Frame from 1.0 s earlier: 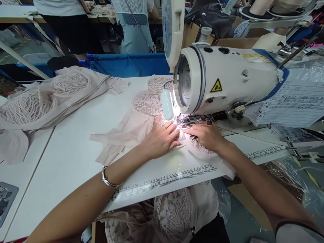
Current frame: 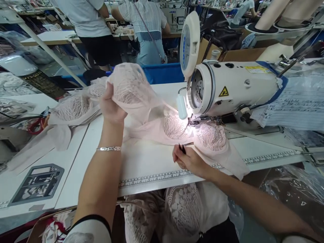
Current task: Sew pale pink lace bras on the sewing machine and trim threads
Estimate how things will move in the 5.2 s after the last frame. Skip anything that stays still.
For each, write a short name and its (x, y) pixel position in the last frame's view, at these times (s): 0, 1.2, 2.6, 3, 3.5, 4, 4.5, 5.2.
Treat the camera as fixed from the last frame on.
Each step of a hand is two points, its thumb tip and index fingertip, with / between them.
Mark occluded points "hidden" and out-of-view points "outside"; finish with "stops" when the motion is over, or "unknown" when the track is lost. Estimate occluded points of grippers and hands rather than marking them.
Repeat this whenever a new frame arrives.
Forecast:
pale pink lace bra: (131, 91) (164, 192) outside outside outside outside outside outside
black thread snips: (182, 149) hidden (239, 191) (232, 187) (227, 223) (286, 226) (244, 219) (245, 222)
left hand: (109, 78)/(126, 76) (146, 180)/(150, 174) (189, 199)/(172, 209) (194, 228)/(172, 228) (204, 227)/(182, 227) (233, 232)/(235, 221) (216, 206)/(219, 211) (217, 213)/(221, 214)
right hand: (175, 146)/(176, 160) (170, 162)/(178, 170) (231, 204)/(238, 205) (233, 206)/(231, 198) outside/(221, 236) (264, 234)/(267, 237) (230, 204)/(222, 207) (234, 242)/(234, 230)

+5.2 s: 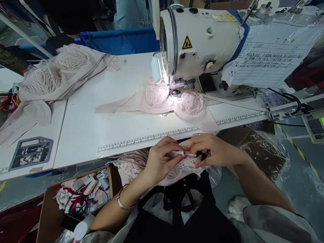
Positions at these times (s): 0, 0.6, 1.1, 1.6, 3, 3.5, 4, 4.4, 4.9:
pale pink lace bra: (182, 167) (174, 160) (177, 158) (176, 157) (186, 161) (188, 162) stops
black thread snips: (201, 155) (218, 149) (218, 142) (220, 138) (222, 136) (225, 139) (241, 132) (210, 137) (207, 137)
left hand: (183, 153)/(185, 153) (165, 146)/(164, 144) (164, 143)/(163, 145) (165, 143)/(164, 143) (190, 148)/(187, 154) (194, 149)/(182, 153) (204, 142)/(199, 146) (207, 141)/(204, 143) (205, 142)/(201, 146)
right hand: (191, 167)/(194, 162) (205, 149)/(201, 153) (202, 142)/(211, 145) (205, 136)/(207, 140) (204, 139)/(206, 141) (208, 137)/(216, 141) (220, 128)/(214, 138) (208, 133)/(204, 137) (200, 140)/(203, 138)

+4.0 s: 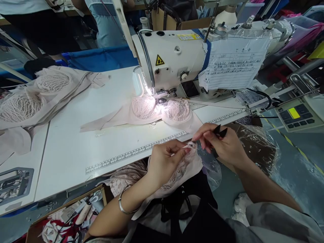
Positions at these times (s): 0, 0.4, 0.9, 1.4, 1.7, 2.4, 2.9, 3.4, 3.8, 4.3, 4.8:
pale pink lace bra: (180, 170) (179, 169) (179, 170) (183, 167) (185, 164) (170, 164) (169, 164) (169, 165) (180, 163) (175, 178) (153, 205)
black thread snips: (219, 134) (194, 142) (192, 143) (199, 142) (251, 149) (223, 133) (229, 129) (237, 130) (217, 138) (199, 171) (189, 136)
left hand: (190, 147)/(187, 151) (192, 147)/(191, 148) (191, 148)/(189, 151) (186, 148)/(182, 145) (175, 160)/(177, 160) (155, 149)/(154, 148) (155, 147)/(149, 142) (157, 151)/(152, 146) (173, 153)/(169, 149) (157, 209)/(151, 211) (142, 191)/(140, 198)
right hand: (200, 133)/(198, 142) (191, 139)/(190, 143) (185, 147)/(189, 143) (187, 141)/(193, 145) (226, 142)/(228, 142) (205, 135)/(206, 137) (210, 134)/(210, 136) (217, 134)/(218, 135) (204, 140)/(206, 134) (187, 168)/(186, 168) (173, 172)/(189, 171)

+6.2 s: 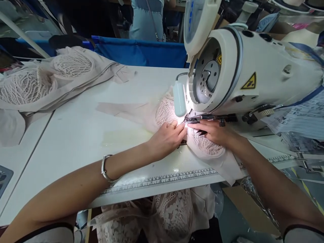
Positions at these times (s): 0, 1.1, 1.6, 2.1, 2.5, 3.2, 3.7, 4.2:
pale pink lace bra: (185, 130) (186, 128) (185, 129) (183, 126) (182, 127) (183, 127) (177, 126) (174, 126)
black thread snips: (201, 132) (201, 128) (202, 132) (199, 135) (197, 137) (203, 137) (203, 141) (201, 140)
left hand: (178, 133)/(182, 131) (188, 143)/(181, 142) (186, 143)/(187, 129) (178, 135)/(186, 127) (177, 131)/(184, 128) (187, 141)/(186, 143) (185, 134)/(182, 137) (179, 128)/(178, 133)
right hand: (205, 130)/(188, 125) (195, 128)/(199, 128) (205, 130)/(191, 127) (206, 133)/(187, 127) (204, 134)/(186, 126) (204, 135)/(190, 131) (200, 131)/(189, 134) (200, 130)/(187, 132)

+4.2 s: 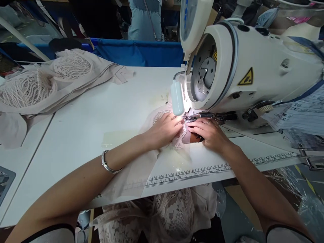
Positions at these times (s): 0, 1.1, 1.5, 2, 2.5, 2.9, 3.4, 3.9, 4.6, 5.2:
pale pink lace bra: (174, 126) (171, 121) (168, 118) (167, 116) (161, 107) (156, 98) (160, 97) stops
pale pink lace bra: (51, 81) (51, 81) (51, 81) (51, 81) (51, 81) (51, 81) (47, 83) (159, 170) (173, 165) (176, 173)
black thread snips: (201, 139) (201, 141) (204, 142) (203, 141) (202, 137) (202, 136) (211, 152) (241, 207) (193, 166) (189, 169)
left hand: (178, 128)/(178, 132) (182, 140)/(181, 126) (185, 138)/(188, 139) (180, 132)/(185, 133) (175, 124)/(182, 127) (167, 118)/(167, 110) (34, 87)/(28, 94) (79, 163)/(80, 141) (166, 180)/(167, 180) (182, 179)/(165, 189)
right hand: (200, 128)/(187, 131) (194, 131)/(189, 135) (192, 134)/(190, 136) (196, 132)/(190, 136) (203, 129)/(193, 135) (206, 130)/(193, 134) (215, 148)/(200, 149) (199, 200)/(198, 229) (184, 159)/(186, 167) (174, 169)/(187, 175)

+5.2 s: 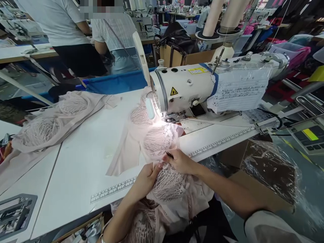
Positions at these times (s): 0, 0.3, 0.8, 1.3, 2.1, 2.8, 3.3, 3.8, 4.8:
pale pink lace bra: (163, 162) (161, 167) (158, 169) (160, 167) (172, 159) (181, 153) stops
black thread snips: (170, 155) (166, 157) (165, 166) (164, 169) (175, 151) (177, 129) (173, 133) (172, 136) (174, 134)
left hand: (165, 162)/(156, 175) (166, 164)/(163, 179) (141, 146)/(145, 159) (147, 145)/(148, 161) (159, 150)/(166, 146) (172, 140)/(168, 130) (175, 144)/(169, 134) (174, 141)/(169, 129) (168, 140)/(171, 136)
right hand: (158, 156)/(171, 161) (157, 161)/(167, 164) (156, 171)/(169, 172) (159, 171)/(169, 174) (174, 155)/(180, 160) (172, 129)/(175, 132) (172, 129)/(171, 130) (173, 130)/(168, 129) (176, 131)/(168, 129)

